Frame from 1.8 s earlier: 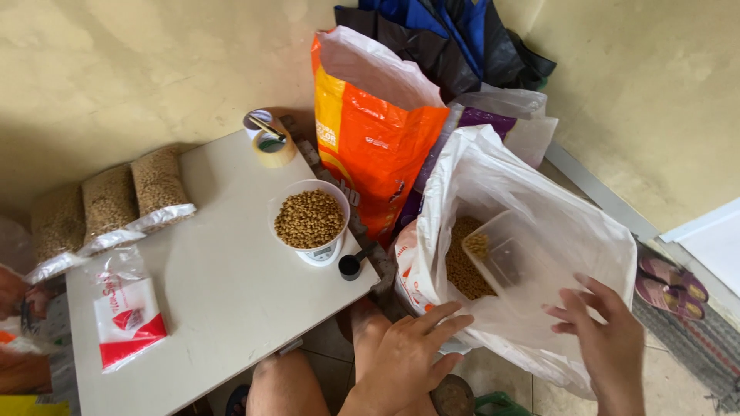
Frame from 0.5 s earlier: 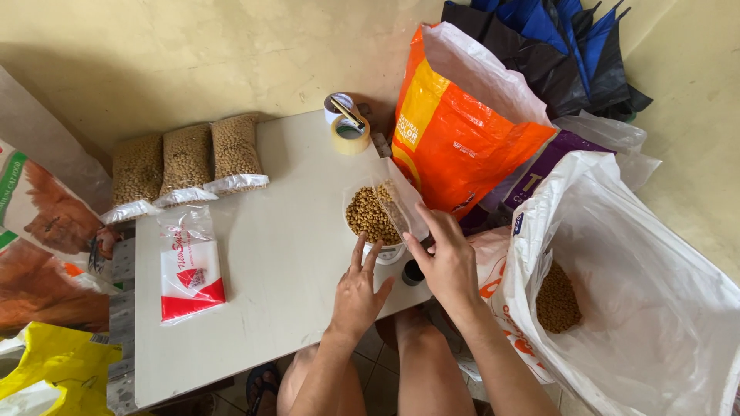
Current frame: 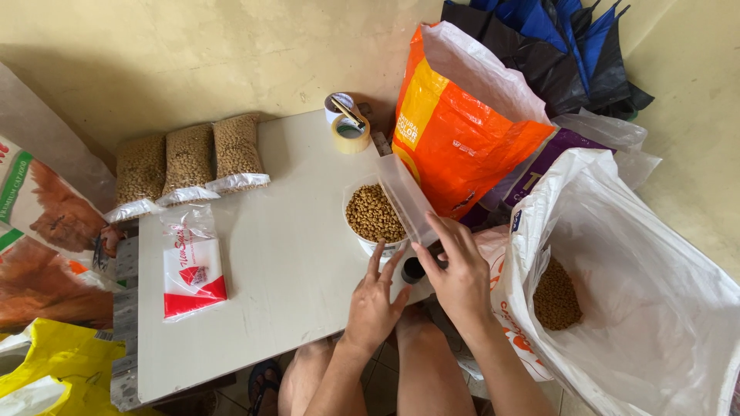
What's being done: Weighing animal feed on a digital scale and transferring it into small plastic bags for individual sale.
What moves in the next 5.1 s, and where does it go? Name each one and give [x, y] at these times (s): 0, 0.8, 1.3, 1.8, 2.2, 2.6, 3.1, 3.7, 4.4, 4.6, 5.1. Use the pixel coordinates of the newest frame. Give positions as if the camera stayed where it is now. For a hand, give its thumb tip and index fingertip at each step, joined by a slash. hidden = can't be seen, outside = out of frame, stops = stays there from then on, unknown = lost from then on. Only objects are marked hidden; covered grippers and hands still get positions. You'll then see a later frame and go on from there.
clear rectangular plastic container: [407, 202] [654, 300] [575, 282] [546, 269] [562, 288] [630, 311] [605, 262] [433, 200] [454, 204] [572, 232] [604, 285]
left hand: [408, 288]/[402, 250] [542, 358]/[556, 327] [541, 352]/[560, 355] [536, 353]/[556, 361] [541, 359]/[562, 362] [552, 370]/[574, 358] [483, 318]/[491, 297] [386, 278]/[381, 247] [426, 297]/[427, 271] [478, 326]/[485, 297] [561, 357]/[568, 348]
right hand: [414, 245]/[428, 215] [703, 367]/outside [591, 300]/[592, 272] [562, 293]/[557, 281] [585, 292]/[591, 278] [681, 349]/[689, 331] [655, 315]/[671, 294] [439, 221]/[459, 197] [470, 253]/[494, 221] [601, 300]/[648, 267] [626, 312]/[625, 277]

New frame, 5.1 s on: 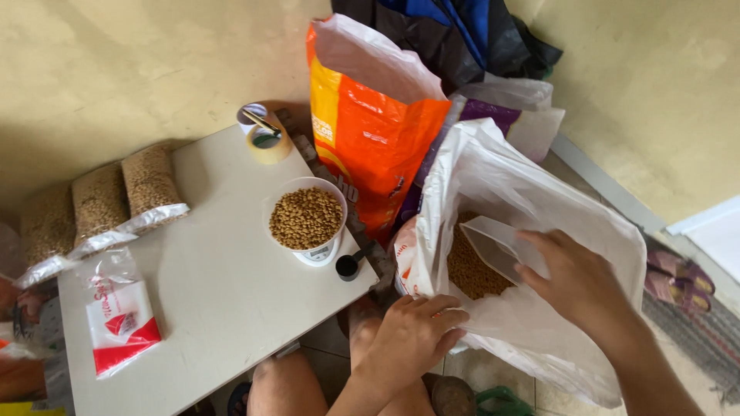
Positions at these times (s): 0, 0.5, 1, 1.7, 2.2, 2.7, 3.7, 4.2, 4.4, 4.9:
clear rectangular plastic container: [499, 247] [473, 244] [477, 252] [522, 266] [348, 210] [290, 210] [549, 240] [493, 245] [489, 245] [472, 256]
left hand: [459, 328]/[463, 317] [447, 334]/[457, 334] [459, 338]/[463, 335] [416, 350]/[418, 317] [319, 292]/[309, 259] [316, 287]/[304, 253] [420, 324]/[422, 291] [468, 336]/[474, 331] [468, 336]/[469, 343] [465, 340]/[468, 346]
right hand: [519, 268]/[518, 235] [488, 255]/[484, 238] [494, 252]/[504, 236] [585, 298]/[587, 281] [390, 231]/[404, 194] [327, 231]/[311, 202] [594, 289]/[624, 244] [511, 260]/[512, 225] [496, 252]/[501, 225] [481, 254]/[486, 239]

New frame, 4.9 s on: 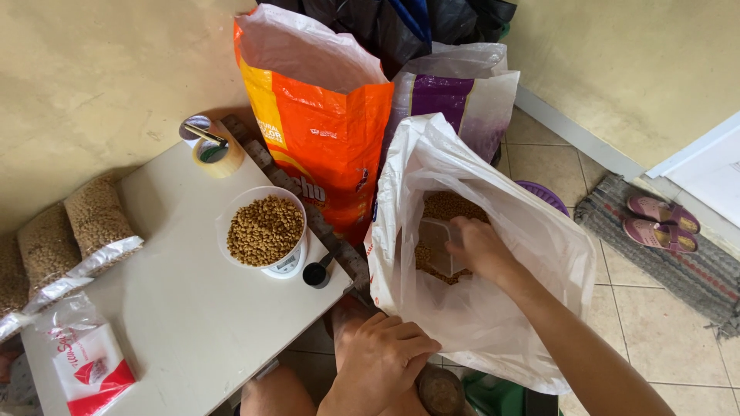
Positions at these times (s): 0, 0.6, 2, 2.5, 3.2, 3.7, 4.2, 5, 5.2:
clear rectangular plastic container: [439, 247] [479, 250] [251, 219] [269, 222] [271, 222] [271, 223] [270, 224] [252, 226] [258, 209]
left hand: [431, 345]/[434, 351] [414, 369]/[408, 330] [262, 305]/[243, 274] [259, 304]/[236, 275] [264, 304]/[243, 275] [265, 304]/[245, 275] [266, 305]/[245, 276] [265, 309]/[246, 279] [279, 313]/[264, 282]
right hand: [447, 244]/[452, 227] [522, 277]/[529, 251] [266, 245]/[271, 213] [287, 248]/[304, 218] [289, 249]/[306, 218] [291, 251]/[305, 219] [288, 253]/[302, 220] [275, 252]/[287, 220] [289, 245]/[304, 211]

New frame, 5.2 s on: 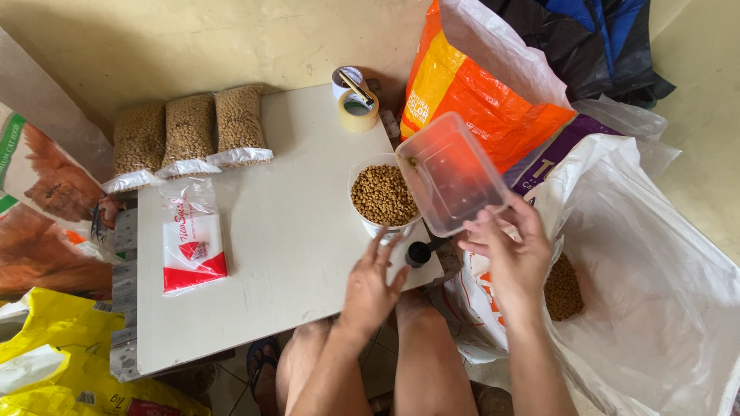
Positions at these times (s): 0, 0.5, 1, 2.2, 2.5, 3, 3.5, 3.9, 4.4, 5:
clear rectangular plastic container: [451, 173] [682, 292] [580, 296] [373, 134] [376, 143] [365, 150] stops
red and white pack of plastic bags: [192, 237] [192, 237] [192, 237] [196, 235] [197, 237] [238, 254] [235, 270] [238, 272] [243, 272] [245, 270]
left hand: [408, 272]/[407, 239] [554, 356]/[580, 327] [561, 354]/[577, 338] [185, 229]/[162, 223] [180, 237]/[169, 231] [217, 259]/[214, 250] [215, 283]/[213, 271] [213, 296]/[209, 270] [236, 292]/[234, 273] [240, 285]/[235, 272]
right hand: [486, 217]/[504, 193] outside [621, 332]/[608, 292] [395, 106]/[398, 108] [405, 117]/[412, 110] [230, 229]/[226, 232] [241, 257]/[237, 261] stops

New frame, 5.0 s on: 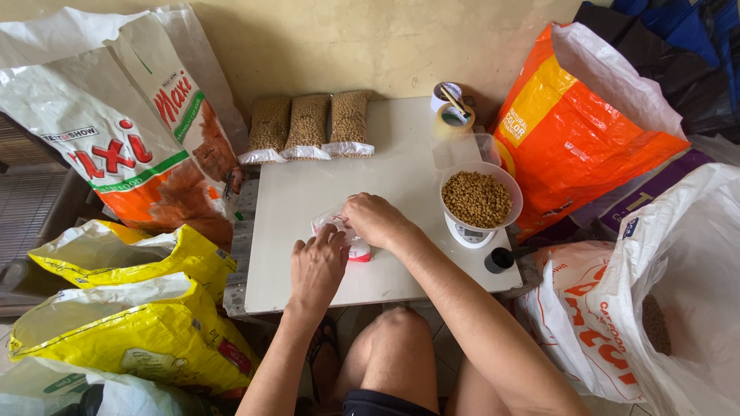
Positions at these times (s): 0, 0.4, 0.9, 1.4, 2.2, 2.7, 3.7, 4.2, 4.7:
red and white pack of plastic bags: [349, 238] [351, 237] [351, 235] [349, 232] [347, 231] [349, 232] [352, 231] [353, 228] [364, 228]
left hand: [346, 248]/[343, 238] [349, 247]/[351, 232] [358, 248]/[357, 232] [368, 247]/[366, 227] [368, 248]/[361, 230] [370, 249]/[358, 224] [374, 250]/[362, 240] [362, 247]/[362, 244] [358, 247]/[361, 241]
right hand: [351, 223]/[350, 229] [348, 214]/[353, 218] [348, 215]/[354, 220] [357, 212]/[363, 217] [358, 212]/[365, 221] [357, 207]/[363, 217] [362, 206]/[368, 216] stops

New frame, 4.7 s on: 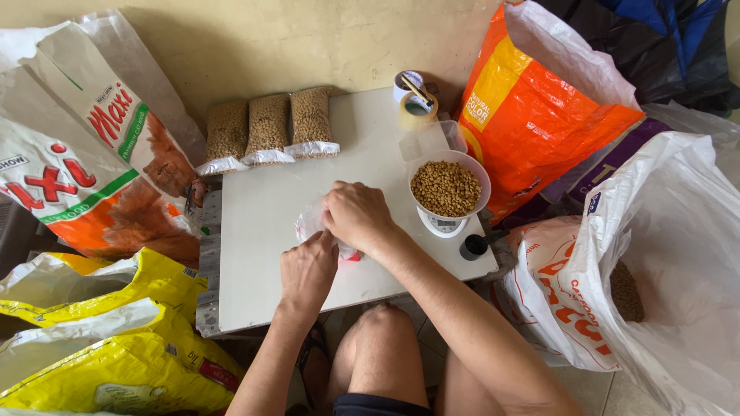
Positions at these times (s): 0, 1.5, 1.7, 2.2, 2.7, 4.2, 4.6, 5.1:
red and white pack of plastic bags: [331, 233] [332, 238] [327, 238] [318, 241] [315, 242] [324, 247] stops
single clear plastic bag: hidden hidden [294, 209] [288, 209] [287, 211] [294, 185] stops
left hand: [329, 253]/[331, 246] [330, 237]/[315, 249] [320, 233]/[299, 252] [307, 227]/[287, 248] [303, 223]/[284, 250] [316, 227]/[301, 243] [318, 233]/[301, 251] [322, 237]/[301, 263]
right hand: [330, 213]/[335, 221] [315, 212]/[320, 218] [302, 211]/[307, 213] [296, 195]/[295, 198] [296, 195]/[294, 196] [319, 155]/[320, 153] [326, 148]/[328, 147] [324, 148]/[326, 148]

